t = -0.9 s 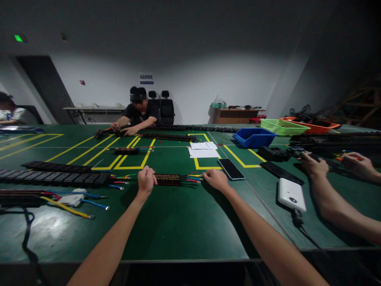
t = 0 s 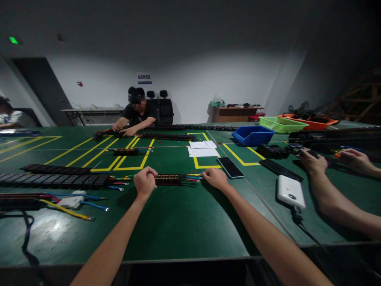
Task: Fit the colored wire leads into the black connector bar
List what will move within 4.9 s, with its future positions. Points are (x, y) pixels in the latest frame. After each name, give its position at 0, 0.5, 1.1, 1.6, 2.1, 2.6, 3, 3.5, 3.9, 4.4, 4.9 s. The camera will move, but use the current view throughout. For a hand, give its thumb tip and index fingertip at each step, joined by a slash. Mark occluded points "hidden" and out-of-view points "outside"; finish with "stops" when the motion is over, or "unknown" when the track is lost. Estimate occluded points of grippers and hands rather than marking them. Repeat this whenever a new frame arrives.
left hand: (150, 175)/(156, 175) (151, 175)/(154, 177) (152, 176)/(156, 177) (156, 173)/(160, 176) (167, 177)/(167, 176) (168, 178)/(169, 175) (172, 179)/(172, 173) stops
right hand: (203, 172)/(207, 178) (203, 172)/(207, 179) (203, 172)/(207, 178) (203, 172)/(207, 179) (203, 172)/(206, 178) (202, 172)/(207, 179) (203, 169)/(203, 170) (203, 175)/(200, 177) (206, 172)/(201, 174) (206, 174)/(200, 177) (205, 170)/(202, 170)

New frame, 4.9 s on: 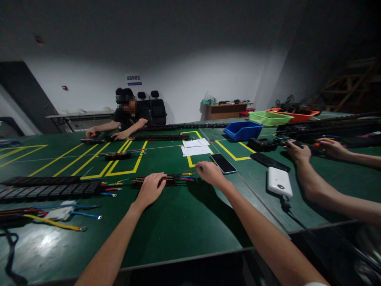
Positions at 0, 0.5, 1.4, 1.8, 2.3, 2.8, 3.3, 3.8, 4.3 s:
right hand: (199, 169)/(195, 168) (199, 177)/(195, 177) (199, 171)/(194, 173) (199, 171)/(195, 174) (198, 174)/(195, 177) (193, 177)/(194, 174) (193, 172)/(198, 179) (193, 179)/(194, 177) (192, 175)/(194, 179)

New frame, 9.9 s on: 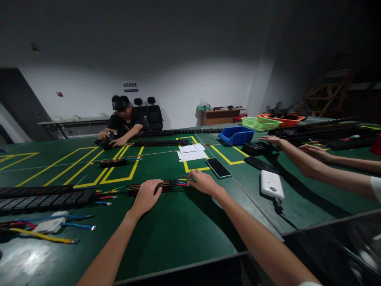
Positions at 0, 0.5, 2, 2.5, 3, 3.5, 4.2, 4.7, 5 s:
right hand: (189, 183)/(190, 178) (189, 180)/(190, 184) (189, 182)/(189, 184) (189, 184)/(189, 180) (189, 181)/(189, 182) (189, 182)/(190, 181) (189, 178)/(192, 182) (188, 181)/(192, 186) (190, 185)/(190, 181)

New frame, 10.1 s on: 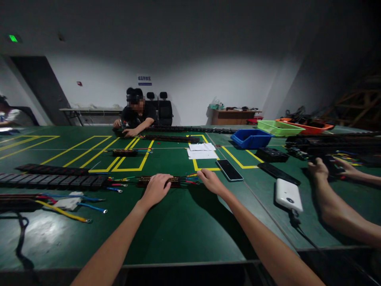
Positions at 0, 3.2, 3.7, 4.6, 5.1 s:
black connector bar with colored wire leads: (161, 182) (114, 162) stops
black connector bar with colored wire leads: (126, 153) (122, 152) (136, 140) (153, 177) (153, 176)
left hand: (170, 182)/(174, 177) (123, 150)/(124, 149) (135, 141)/(136, 140) (154, 177)/(158, 176) (155, 176)/(158, 173)

